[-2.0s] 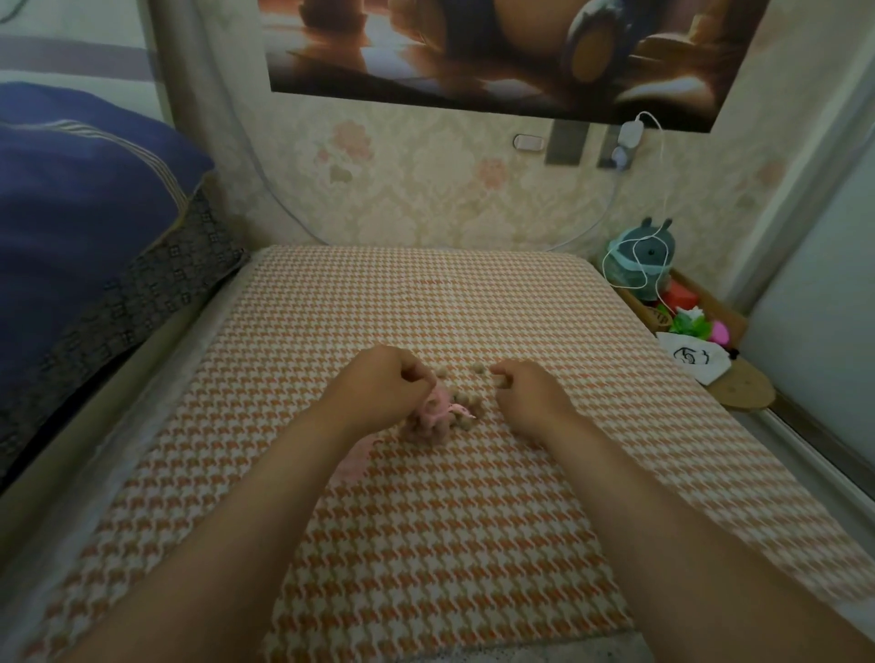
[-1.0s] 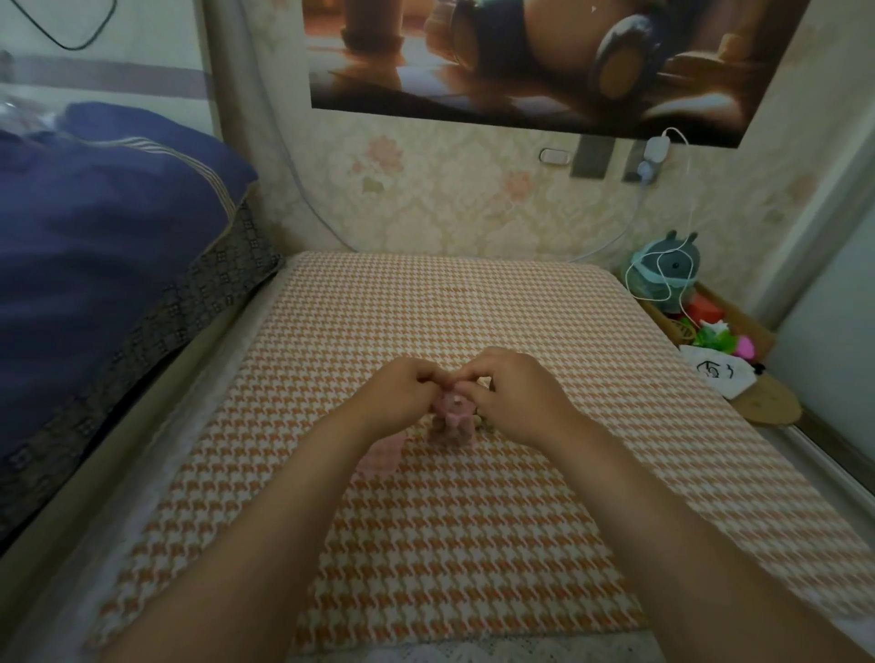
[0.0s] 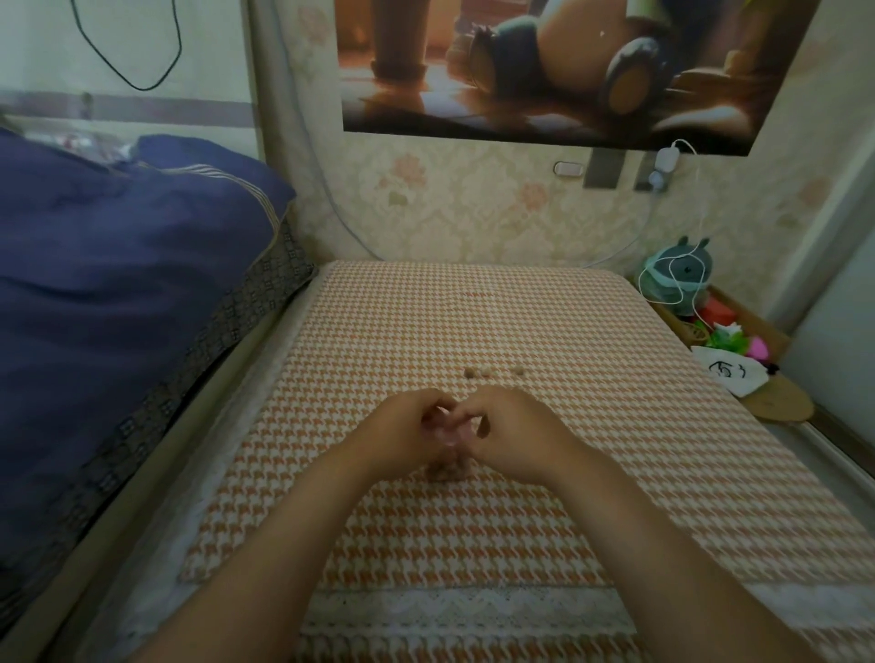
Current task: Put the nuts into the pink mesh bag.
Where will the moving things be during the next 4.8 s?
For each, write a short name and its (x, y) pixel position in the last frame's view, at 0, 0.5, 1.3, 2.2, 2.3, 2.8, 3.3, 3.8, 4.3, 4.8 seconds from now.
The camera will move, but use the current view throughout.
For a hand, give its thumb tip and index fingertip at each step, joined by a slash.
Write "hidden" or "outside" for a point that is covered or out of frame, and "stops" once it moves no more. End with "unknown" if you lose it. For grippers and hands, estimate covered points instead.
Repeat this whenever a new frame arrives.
left hand: (462, 448)/(465, 416) (451, 465)/(445, 444) (465, 459)/(451, 441) (450, 431)/(456, 428) (446, 424)/(452, 425) (452, 427)/(456, 433) (422, 441)/(426, 435) (403, 419)/(398, 435) (389, 415)/(385, 429) (420, 411)/(421, 423)
right hand: (446, 429)/(438, 422) (436, 444)/(428, 436) (453, 438)/(446, 436) (458, 438)/(453, 441) (454, 429)/(453, 426) (458, 442)/(451, 434) (474, 439)/(475, 452) (495, 424)/(501, 442) (499, 430)/(505, 441) (499, 430)/(511, 441)

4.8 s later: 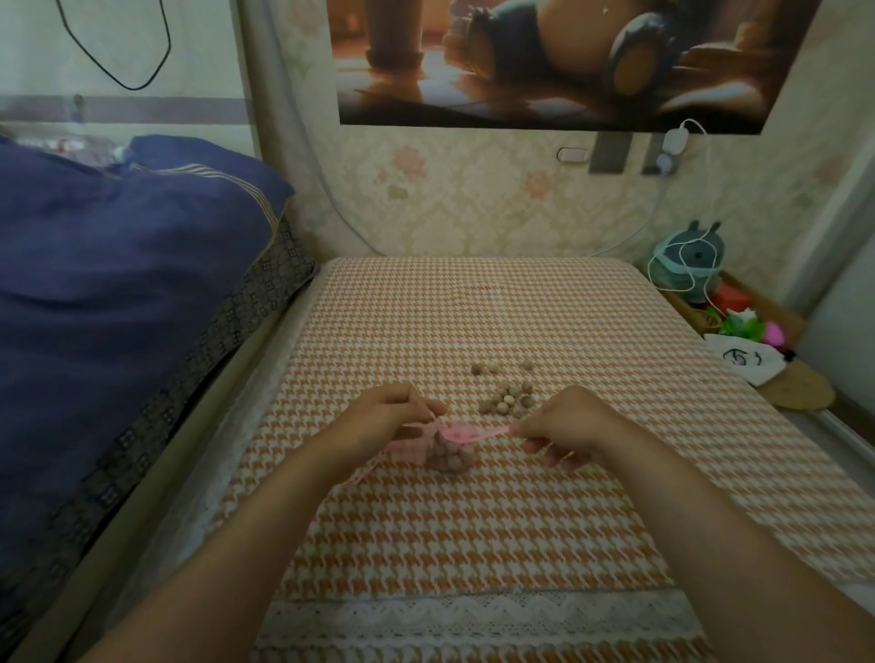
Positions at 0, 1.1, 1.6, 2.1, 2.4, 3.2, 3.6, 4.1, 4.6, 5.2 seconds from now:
pink mesh drawstring bag: (450, 450) (469, 469) (465, 470) (459, 460) (455, 449) (455, 434) stops
left hand: (426, 413)/(427, 426) (468, 428)/(475, 437) (461, 431)/(465, 435) (433, 447)/(437, 444) (438, 442)/(433, 450) (450, 416)/(442, 425) (443, 411)/(444, 424) (446, 410)/(453, 418) (448, 410)/(447, 404) (450, 408)/(442, 394)
right hand: (509, 430)/(521, 440) (459, 414)/(457, 417) (453, 445)/(456, 444) (464, 423)/(466, 431) (473, 426)/(471, 428) (471, 419)/(469, 422) (453, 426)/(453, 427) (452, 419)/(452, 420) (451, 415)/(447, 412) (448, 398)/(442, 399)

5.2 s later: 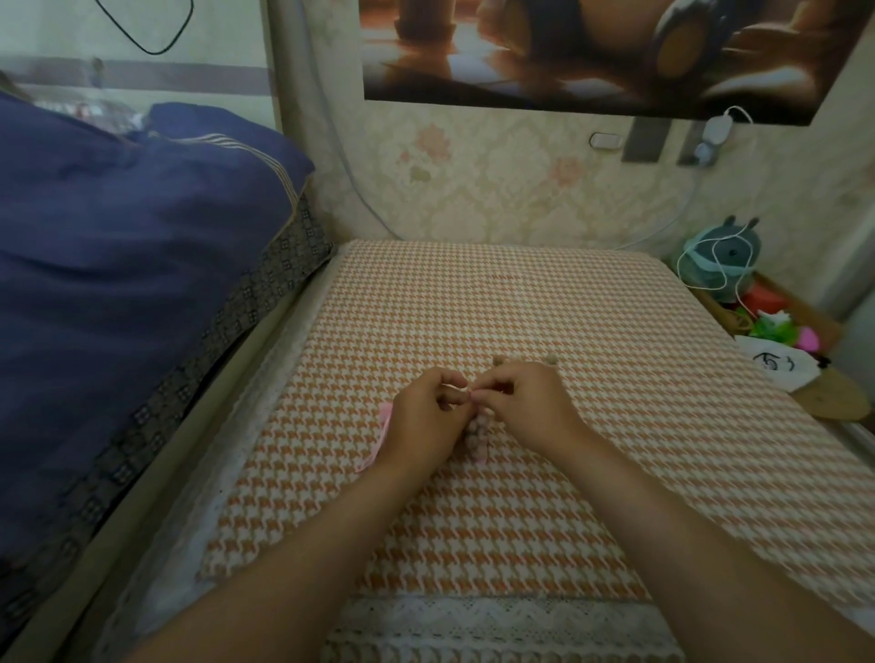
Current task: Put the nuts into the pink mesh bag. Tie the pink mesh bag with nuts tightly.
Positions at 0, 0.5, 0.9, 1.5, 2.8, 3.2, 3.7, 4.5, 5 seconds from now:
pink mesh drawstring bag: (473, 428) (483, 434) (479, 435) (486, 433) (481, 433) (483, 434) (488, 430) (325, 405) (327, 410)
pink mesh drawstring bag: (386, 417) (386, 417) (386, 417) (386, 417) (386, 417) (386, 417) (386, 417) (392, 407) (407, 410)
left hand: (475, 401)/(467, 386) (479, 406)/(495, 400) (470, 408)/(485, 414) (488, 422)/(477, 417) (452, 405)/(458, 415) (451, 410)/(458, 420) (491, 422)/(468, 384) (342, 401)/(328, 400) (369, 390)/(385, 349)
right hand: (473, 391)/(466, 390) (489, 410)/(487, 411) (480, 407)/(482, 415) (483, 401)/(481, 419) (496, 415)/(501, 410) (501, 425)/(503, 419) (493, 432)/(489, 409) (399, 410)/(389, 381) (416, 397)/(420, 378)

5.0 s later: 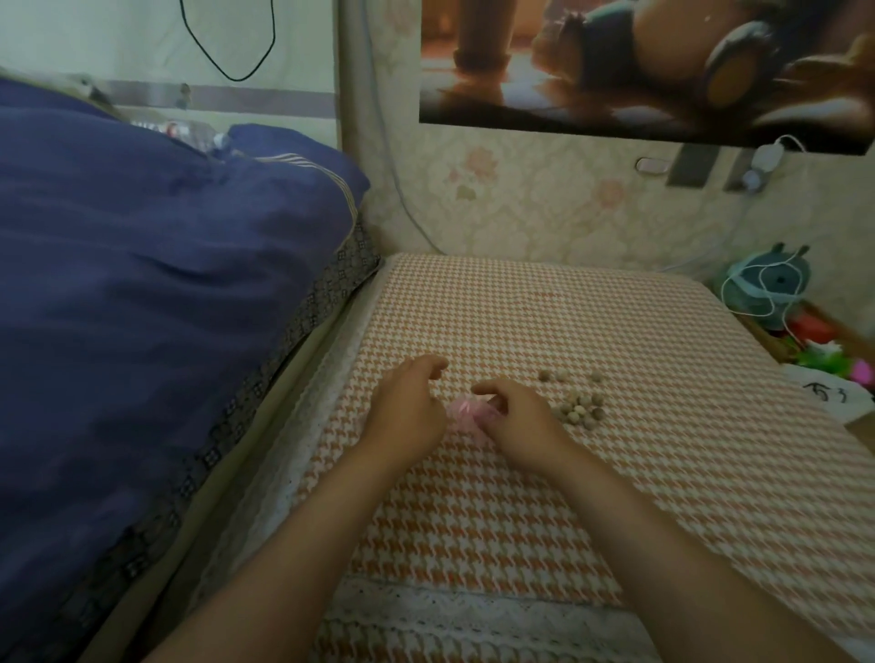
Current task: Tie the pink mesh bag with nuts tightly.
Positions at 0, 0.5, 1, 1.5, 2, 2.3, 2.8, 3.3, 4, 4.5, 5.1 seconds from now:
pink mesh drawstring bag: (469, 416) (530, 419) (535, 452) (543, 448) (542, 456) (543, 461) (558, 473) (543, 467) (561, 437) (549, 434) (546, 436)
left hand: (430, 396)/(445, 357) (530, 415)/(523, 408) (522, 428)/(529, 424) (535, 420)/(530, 427) (515, 422)/(519, 423) (512, 423)/(530, 420) (522, 427)/(543, 446) (524, 437)/(517, 448) (539, 404)/(528, 422) (543, 410)/(541, 410) (545, 413)/(549, 408)
right hand: (473, 405)/(475, 388) (528, 428)/(527, 398) (538, 423)/(536, 429) (539, 416)/(534, 425) (540, 424)/(525, 429) (553, 423)/(526, 434) (544, 448)/(540, 445) (555, 450)/(553, 446) (622, 398)/(612, 394) (586, 414)/(586, 414) (543, 406)/(542, 399)

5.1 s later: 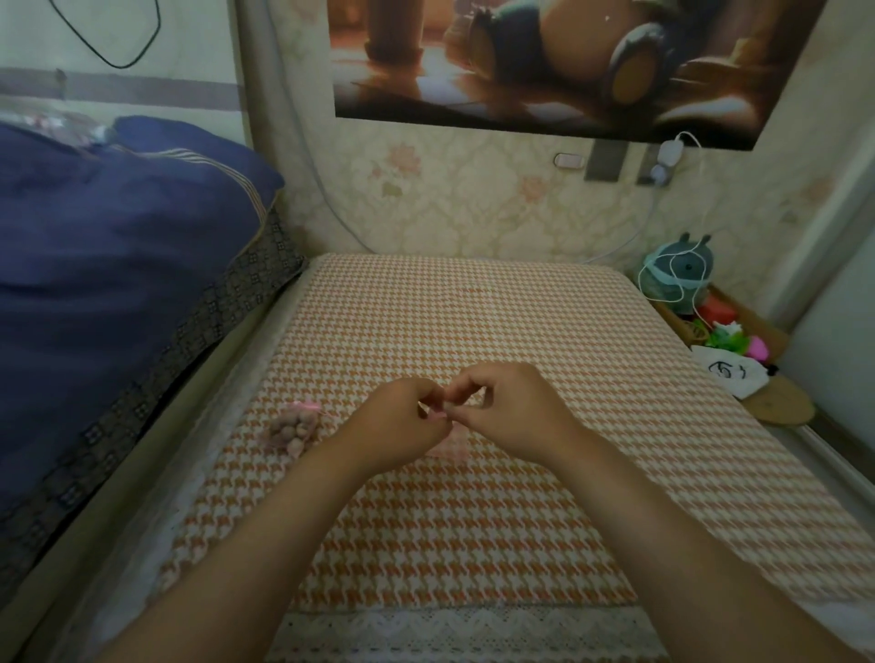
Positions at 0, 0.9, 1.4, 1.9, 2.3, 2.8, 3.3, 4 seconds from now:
pink mesh drawstring bag: (446, 437) (532, 477) stops
pile of small round nuts: (509, 404) (509, 404) (510, 396) (495, 383) (445, 407) (400, 468) (412, 466) (396, 472)
left hand: (449, 413)/(454, 408) (496, 430)/(506, 418) (503, 414)/(483, 359) (502, 401)/(492, 361) (445, 424)/(441, 389) (414, 474)/(404, 417) (422, 479)/(412, 406) (513, 451)/(510, 393)
right hand: (445, 407)/(445, 399) (542, 438)/(535, 430) (528, 410)/(528, 363) (499, 400)/(489, 383) (447, 422)/(439, 420) (418, 463)/(408, 428) (435, 454)/(427, 394) (530, 440)/(526, 448)

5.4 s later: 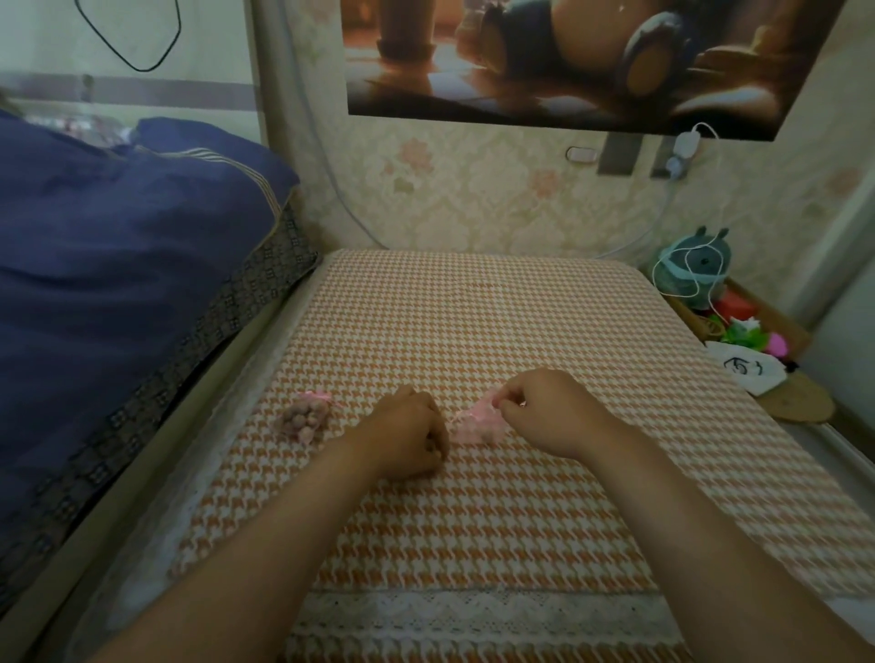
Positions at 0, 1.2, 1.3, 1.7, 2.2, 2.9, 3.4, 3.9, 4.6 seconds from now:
pink mesh drawstring bag: (483, 421) (468, 424) (464, 424) (467, 426) (477, 429) (424, 399) (348, 404) (359, 408) (370, 404)
left hand: (446, 457)/(452, 449) (439, 420)/(441, 406) (439, 435)/(439, 415) (443, 416)/(431, 412) (487, 404)/(485, 394) (443, 361)/(425, 386) (340, 379)/(342, 402) (362, 382)/(370, 371) (367, 374)/(381, 372)
right hand: (501, 400)/(505, 416) (484, 406)/(473, 404) (483, 405)/(474, 403) (483, 406)/(471, 403) (494, 403)/(482, 415) (446, 374)/(423, 374) (416, 404)/(392, 396) (397, 360)/(395, 353) (429, 392)/(417, 385)

